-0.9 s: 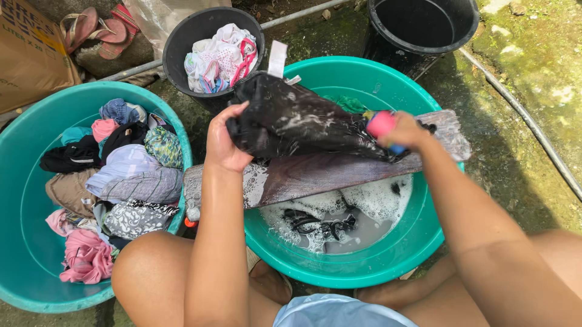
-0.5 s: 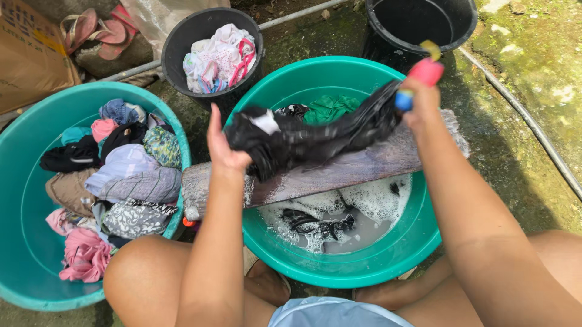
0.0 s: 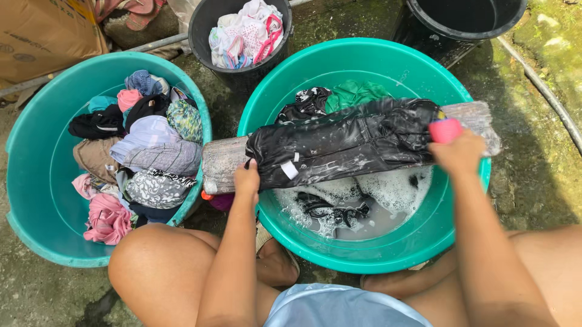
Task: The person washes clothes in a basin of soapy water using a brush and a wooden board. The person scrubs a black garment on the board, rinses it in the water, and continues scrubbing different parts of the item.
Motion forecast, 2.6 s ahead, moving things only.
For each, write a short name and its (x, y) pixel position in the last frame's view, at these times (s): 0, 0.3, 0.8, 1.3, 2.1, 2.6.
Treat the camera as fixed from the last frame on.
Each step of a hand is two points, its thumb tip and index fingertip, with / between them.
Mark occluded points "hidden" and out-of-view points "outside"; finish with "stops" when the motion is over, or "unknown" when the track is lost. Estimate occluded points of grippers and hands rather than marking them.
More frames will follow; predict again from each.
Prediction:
wet black garment: (344, 143) (353, 141) (357, 148) (354, 139) (370, 152) (369, 149)
pink and blue scrub brush: (446, 133) (278, 176) (279, 166) (448, 111) (368, 243) (287, 167)
left hand: (252, 156)/(253, 157) (254, 152)/(260, 167) (260, 153)/(260, 165) (268, 112)/(282, 112) (257, 154)/(262, 160) (258, 151)/(270, 166)
right hand: (429, 141)/(458, 132) (285, 189)/(273, 173) (288, 171)/(280, 159) (438, 116)/(444, 113) (352, 250)/(352, 244) (303, 180)/(283, 163)

